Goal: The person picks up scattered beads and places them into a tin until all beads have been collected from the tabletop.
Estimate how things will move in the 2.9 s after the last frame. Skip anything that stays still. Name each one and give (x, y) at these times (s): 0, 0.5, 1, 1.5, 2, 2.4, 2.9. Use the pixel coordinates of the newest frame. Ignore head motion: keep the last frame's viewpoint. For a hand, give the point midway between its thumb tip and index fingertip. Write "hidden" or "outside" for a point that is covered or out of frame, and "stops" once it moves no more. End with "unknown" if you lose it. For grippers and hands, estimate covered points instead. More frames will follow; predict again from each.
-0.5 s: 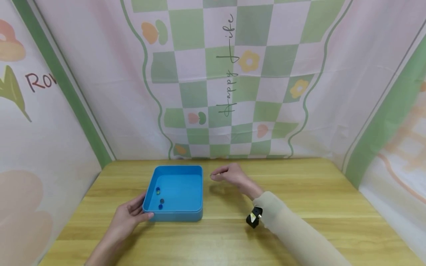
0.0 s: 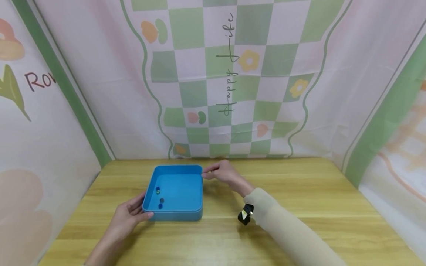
small clear glass bead: (202, 175) (192, 174) (183, 173) (176, 174) (173, 178) (172, 180) (171, 184)
right hand: (211, 174) (201, 173) (192, 172) (185, 173) (182, 176) (180, 179) (180, 181)

